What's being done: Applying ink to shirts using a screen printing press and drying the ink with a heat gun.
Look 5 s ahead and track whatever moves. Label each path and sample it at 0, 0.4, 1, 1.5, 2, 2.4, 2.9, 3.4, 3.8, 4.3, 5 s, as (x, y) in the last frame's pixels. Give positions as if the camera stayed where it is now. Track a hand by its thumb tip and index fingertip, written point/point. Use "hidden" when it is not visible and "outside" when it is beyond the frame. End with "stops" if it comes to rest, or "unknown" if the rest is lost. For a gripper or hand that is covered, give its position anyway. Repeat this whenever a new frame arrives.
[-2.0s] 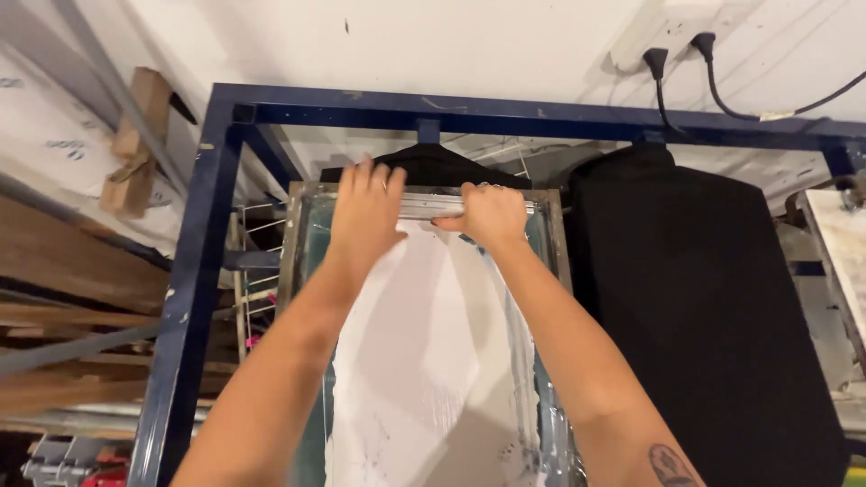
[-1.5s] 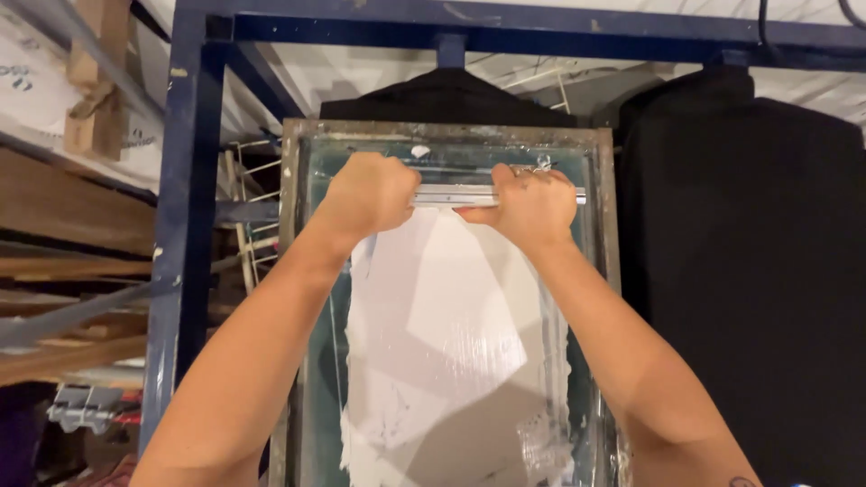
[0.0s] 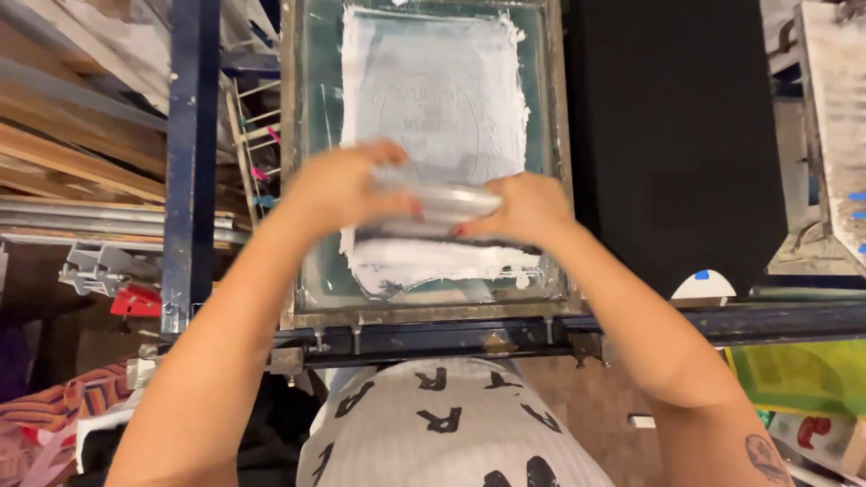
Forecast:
metal-handled squeegee: (440, 206) (559, 179) (758, 166) (831, 207) (796, 111) (644, 75) (663, 26) (679, 211) (716, 276) (793, 193) outside
green printing screen with white ink: (428, 142) (430, 151) (578, 156) (676, 188) (643, 186) (617, 194) (631, 196) (652, 182) (660, 184) (658, 178) (721, 118)
left hand: (411, 203)/(395, 169) (286, 207)/(289, 222) (402, 232)/(395, 234) (538, 253)/(517, 260) (542, 257)/(512, 258) (507, 312)/(499, 305) (522, 311)/(511, 306) (539, 299)/(519, 275) (535, 295)/(544, 262) (556, 227)/(521, 233) (551, 195)/(560, 200)
right hand: (455, 237)/(489, 201) (567, 172)/(559, 198) (771, 170)/(733, 189) (852, 203)/(813, 221) (808, 126)/(802, 118) (654, 92)/(663, 77) (645, 46)/(679, 33) (659, 227)/(694, 208) (713, 291)/(743, 281) (827, 183)/(788, 205) outside

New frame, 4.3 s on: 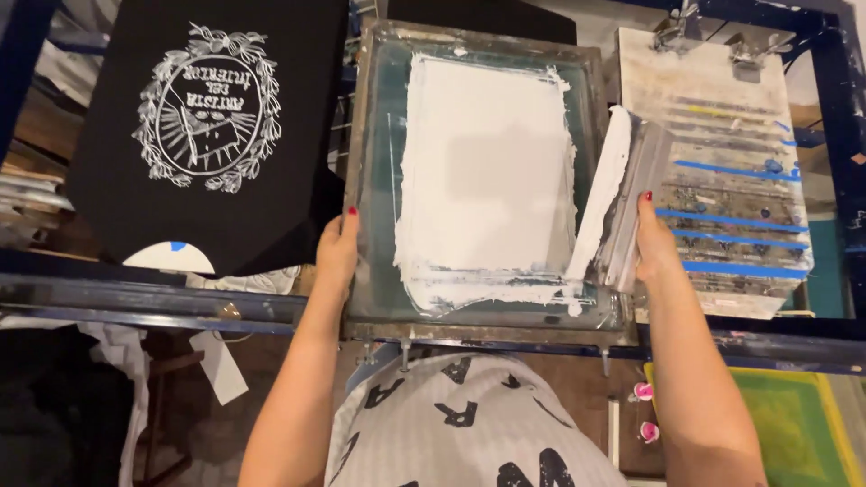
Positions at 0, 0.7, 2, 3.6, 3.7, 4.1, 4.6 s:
metal-handled squeegee: (625, 203) (714, 165) (628, 195) (497, 26) (499, 22) (497, 48) (504, 97)
green printing screen with white ink: (487, 176) (517, 112) (485, 154) stops
left hand: (357, 206)/(348, 219) (342, 171)/(361, 179) (415, 261)/(406, 233) unknown
right hand: (645, 191)/(629, 218) (734, 179)/(709, 162) (639, 183)/(625, 204) (483, 40)/(509, 29) (481, 40)/(511, 30) (487, 57)/(523, 37) (483, 108)/(523, 93)

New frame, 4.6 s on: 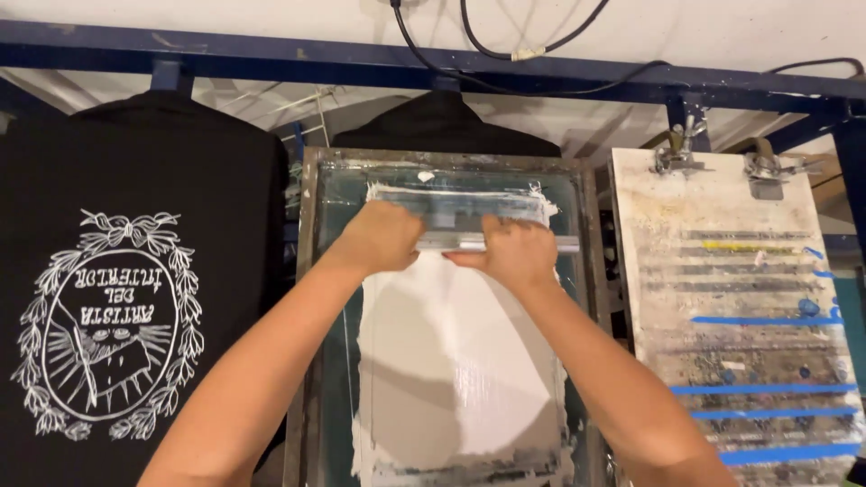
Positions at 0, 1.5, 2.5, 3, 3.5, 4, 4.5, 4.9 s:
metal-handled squeegee: (471, 242) (513, 367) (767, 346) outside outside (745, 218) (759, 191) (784, 361)
green printing screen with white ink: (457, 325) (453, 376) (607, 357) (829, 412) (844, 409) (771, 370) (785, 375) (823, 398)
left hand: (412, 254)/(402, 244) (303, 411)/(276, 386) (393, 450)/(420, 443) (629, 477)/(647, 476) (663, 475)/(626, 448) (598, 474)/(582, 460) (611, 486)/(594, 465) outside/(612, 483)
right hand: (446, 265)/(492, 239) (524, 381)/(543, 358) (825, 346)/(766, 333) outside outside (729, 234)/(755, 219) (747, 215)/(753, 184) (760, 379)/(798, 358)

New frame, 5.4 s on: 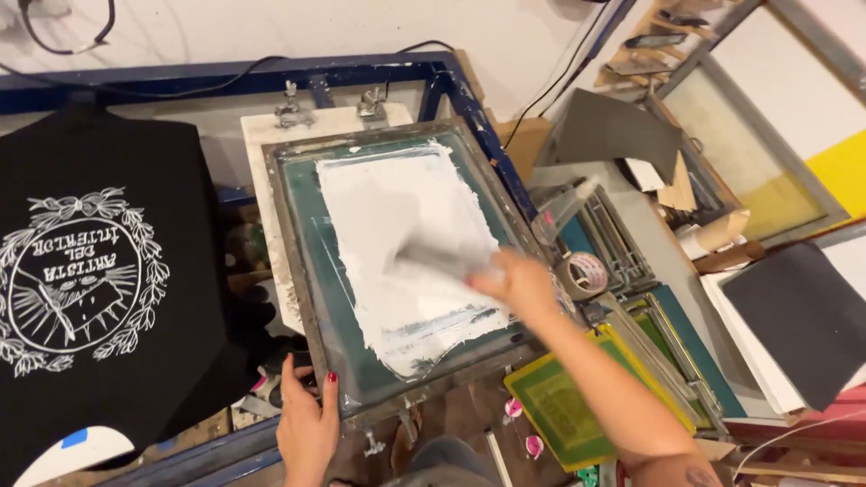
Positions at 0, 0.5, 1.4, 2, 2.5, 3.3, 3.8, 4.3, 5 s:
metal-handled squeegee: (463, 271) (530, 238) hidden hidden hidden hidden hidden hidden hidden
green printing screen with white ink: (413, 254) (407, 250) (165, 247) stops
left hand: (328, 376)/(287, 358) (340, 382)/(298, 359) outside unknown
right hand: (466, 279)/(476, 265) (523, 227)/(547, 209) outside outside outside outside outside outside outside

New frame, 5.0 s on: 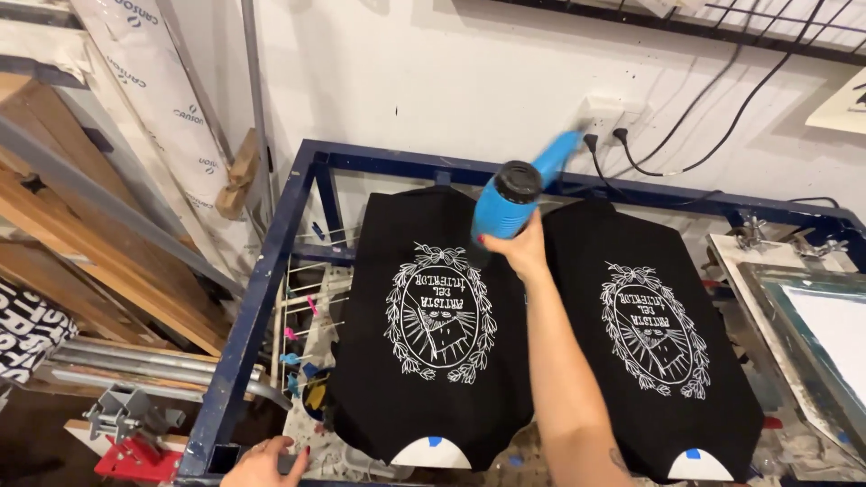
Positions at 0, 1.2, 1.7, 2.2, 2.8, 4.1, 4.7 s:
blue heat gun: (507, 203) (544, 232) (554, 235) (563, 231) (561, 232) (546, 260) (562, 285)
left hand: (311, 447)/(296, 446) (307, 445)/(281, 413) (308, 445)/(284, 410) (309, 445)/(280, 408) (310, 447)/(280, 475) (305, 452)/(281, 404) (305, 453)/(284, 406)
right hand: (480, 237)/(516, 198) (508, 266)/(546, 219) (514, 266)/(543, 224) (517, 254)/(557, 216) (518, 256)/(558, 219) (514, 300)/(535, 251) (531, 324)/(549, 266)

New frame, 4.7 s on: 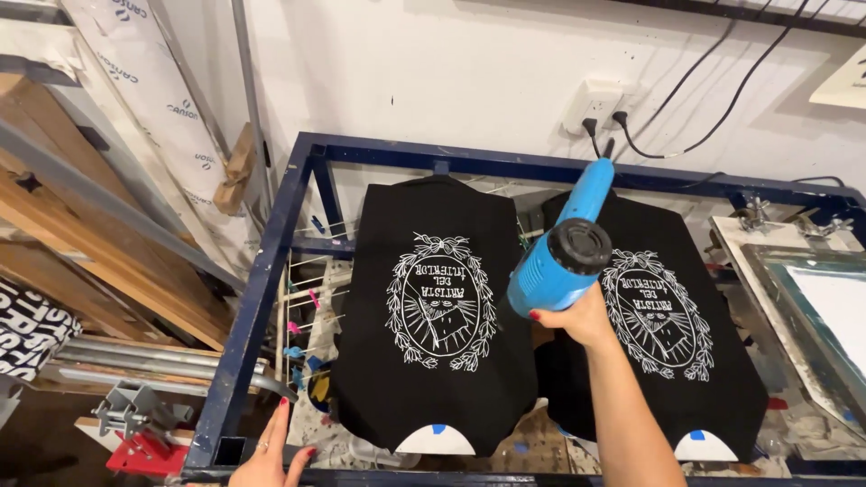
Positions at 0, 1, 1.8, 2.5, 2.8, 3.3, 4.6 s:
blue heat gun: (559, 268) (548, 275) (543, 262) (519, 264) (482, 258) (454, 253) (439, 205)
right hand: (530, 310)/(547, 252) (520, 317)/(533, 265) (506, 300)/(553, 254) (478, 295)/(529, 236) (449, 300)/(491, 240) (421, 282)/(450, 235) (416, 243)/(434, 197)

